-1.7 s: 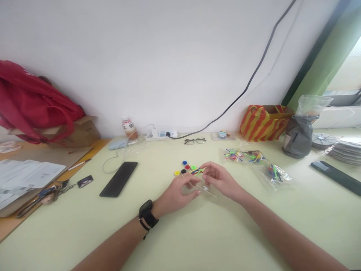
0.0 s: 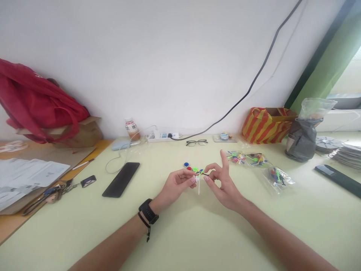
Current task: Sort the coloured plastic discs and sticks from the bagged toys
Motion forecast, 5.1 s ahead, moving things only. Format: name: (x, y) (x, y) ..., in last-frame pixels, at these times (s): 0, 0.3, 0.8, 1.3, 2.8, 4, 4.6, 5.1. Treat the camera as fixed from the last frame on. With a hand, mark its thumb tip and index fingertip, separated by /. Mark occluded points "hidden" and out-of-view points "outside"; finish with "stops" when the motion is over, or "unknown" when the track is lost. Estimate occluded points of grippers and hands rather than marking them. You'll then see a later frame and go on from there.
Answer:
white plastic stick: (199, 184) (200, 185) (200, 184) (200, 185) (215, 166) hidden hidden hidden
black plastic stick: (205, 174) (205, 174) (205, 174) (205, 174) (205, 174) (213, 171) (207, 173) (205, 171)
black plastic disc: hidden hidden hidden hidden (186, 175) (198, 191) hidden hidden
left hand: (198, 179)/(198, 176) (198, 181)/(198, 177) (199, 181)/(198, 178) (199, 182)/(199, 178) (186, 178)/(190, 175) (202, 197)/(202, 192) (195, 187)/(202, 192) (199, 192)/(205, 201)
right hand: (207, 178)/(206, 161) (204, 179)/(218, 190) (204, 176)/(209, 184) (202, 178)/(207, 186) (222, 168)/(220, 168) (214, 170)/(210, 170) (210, 173)/(206, 176) (211, 173)/(207, 173)

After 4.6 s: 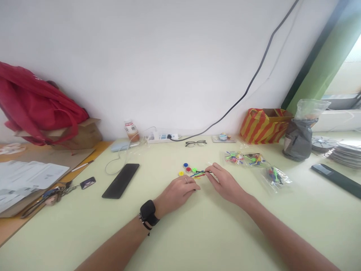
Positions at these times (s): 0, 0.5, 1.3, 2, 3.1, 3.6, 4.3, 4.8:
black plastic stick: (206, 172) (207, 169) (179, 225) (172, 235) (196, 182) (196, 182) (194, 190) (195, 182)
left hand: (195, 188)/(201, 192) (199, 192)/(205, 201) (199, 194)/(202, 195) (197, 190)/(204, 192) (193, 187)/(199, 187) (192, 194)/(202, 175) (198, 192)/(203, 181) (199, 189)/(202, 176)
right hand: (209, 174)/(206, 176) (210, 173)/(206, 173) (178, 246)/(165, 206) outside/(159, 206) (196, 182)/(195, 186) (200, 178)/(201, 173) (205, 191)/(204, 194) (203, 182)/(205, 186)

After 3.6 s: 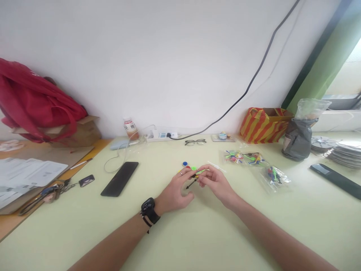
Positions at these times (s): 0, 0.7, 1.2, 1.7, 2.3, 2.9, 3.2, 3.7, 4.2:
black plastic stick: (194, 181) (192, 189) (193, 181) (193, 180) (191, 182) (190, 182) (197, 186) (197, 179) (198, 180)
left hand: (190, 193)/(200, 174) (196, 191)/(202, 179) (197, 188)/(200, 175) (197, 184)/(202, 179) (196, 183)/(201, 179) (196, 184)/(199, 182) (198, 186)/(202, 181) (196, 181)/(196, 176) (197, 182)/(197, 177)
right hand: (198, 177)/(199, 172) (203, 190)/(202, 193) (201, 181)/(203, 185) (200, 183)/(196, 182) (199, 182)/(199, 178) (199, 176)/(198, 174) (201, 173)/(201, 169) (203, 172)/(201, 185) (197, 180)/(201, 185)

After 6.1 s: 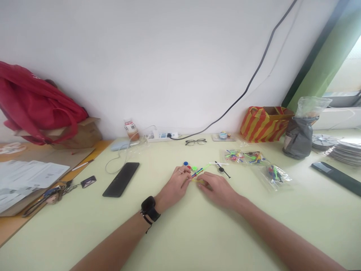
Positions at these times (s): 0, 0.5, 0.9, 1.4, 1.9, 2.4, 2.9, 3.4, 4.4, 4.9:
yellow plastic disc: hidden (188, 172) (183, 169) (192, 176) (193, 176) (193, 179) (194, 180) (198, 176) (199, 178) (207, 181)
yellow plastic stick: (195, 180) (195, 179) (197, 171) (191, 180) (195, 175) (195, 177) (197, 177) (200, 183) (200, 181) (203, 179)
left hand: (190, 179)/(193, 183) (189, 175)/(194, 170) (189, 171)/(188, 167) (199, 185)/(198, 175) (197, 182)/(197, 179) (195, 182)/(195, 179) (197, 184)/(194, 184) (197, 181)/(196, 177) (198, 186)/(196, 177) (191, 181)/(195, 178)
right hand: (202, 185)/(198, 184) (208, 184)/(210, 186) (205, 173)/(207, 177) (199, 176)/(198, 180) (202, 174)/(200, 167) (201, 173)/(199, 171) (201, 174)/(199, 172) (207, 171)/(203, 164) (199, 180)/(202, 182) (211, 183)/(213, 185)

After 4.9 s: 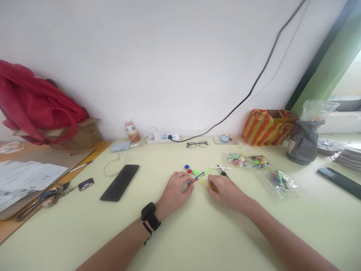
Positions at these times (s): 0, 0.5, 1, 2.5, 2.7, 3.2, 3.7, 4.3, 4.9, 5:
yellow plastic disc: (210, 187) hidden hidden hidden (222, 173) stops
yellow plastic stick: (205, 184) hidden hidden hidden (219, 169) stops
green plastic disc: (196, 172) (196, 172) (196, 172) (198, 190) (197, 189) (196, 184) (198, 185) (196, 186) (199, 184) (198, 182)
green plastic stick: (207, 171) (207, 171) (202, 175) (212, 180) (212, 180) (199, 186) (201, 186) (199, 187) stops
red plastic stick: (195, 180) (196, 182) (187, 179) (181, 174) (181, 174) (181, 174) (181, 174) (181, 174) hidden hidden
blue plastic stick: (197, 178) (194, 181) (188, 177) (182, 171) stops
left hand: (193, 186)/(197, 183) (186, 181)/(188, 184) (188, 180)/(192, 173) (198, 194)/(199, 191) (199, 194)/(197, 190) (201, 191)/(202, 185) (202, 192)/(202, 186) (200, 190)/(198, 189) (199, 188)/(199, 184) (198, 187)/(196, 182)
right hand: (213, 189)/(215, 190) (224, 179)/(224, 182) (213, 182)/(204, 174) (208, 179)/(203, 179) (207, 179)/(203, 180) (206, 190)/(195, 183) (204, 188)/(200, 184) (203, 188)/(202, 184) (206, 183)/(202, 173) (206, 183)/(202, 172)

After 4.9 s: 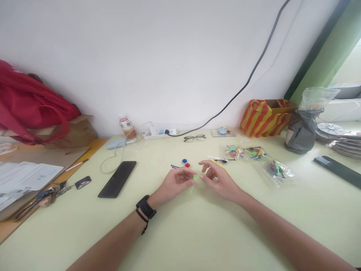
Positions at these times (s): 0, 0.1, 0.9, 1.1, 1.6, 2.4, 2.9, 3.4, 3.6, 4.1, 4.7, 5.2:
green plastic disc: (196, 178) (195, 176) (192, 176) (192, 176) (196, 178) (205, 181) (210, 174) (213, 169) stops
green plastic stick: (193, 184) (196, 183) (193, 180) (192, 179) (196, 180) (199, 180) (206, 174) (211, 168) (213, 166) stops
red plastic stick: hidden hidden hidden hidden hidden (184, 171) (186, 176) (194, 179) (195, 179) (196, 167) (205, 169) (201, 177)
blue plastic stick: (177, 166) (177, 166) (177, 166) (177, 166) (177, 166) (177, 166) (177, 166) (177, 166) (177, 166) (184, 171) (183, 171) (185, 165)
red plastic disc: (187, 166) (187, 166) (187, 166) (187, 166) (187, 166) (187, 166) (187, 166) (187, 166) (187, 166) (187, 166) (196, 169) (197, 173)
left hand: (196, 182)/(196, 177) (195, 181)/(193, 176) (192, 176)/(193, 173) (192, 177)/(192, 173) (197, 187)/(196, 175) (182, 173)/(185, 173) (185, 177)/(189, 176) (187, 180)/(192, 184) (189, 179)/(193, 184) (183, 175)/(185, 172) (184, 175)/(185, 174) (194, 186)/(195, 170)
right hand: (203, 177)/(199, 167) (203, 176)/(199, 166) (203, 174)/(212, 194) (200, 175)/(207, 186) (197, 179)/(198, 182) (204, 181)/(205, 185) (211, 175)/(211, 178) (205, 177)/(202, 176) (200, 181)/(199, 185) (207, 172)/(203, 175) (214, 172)/(211, 175) (207, 185)/(205, 187)

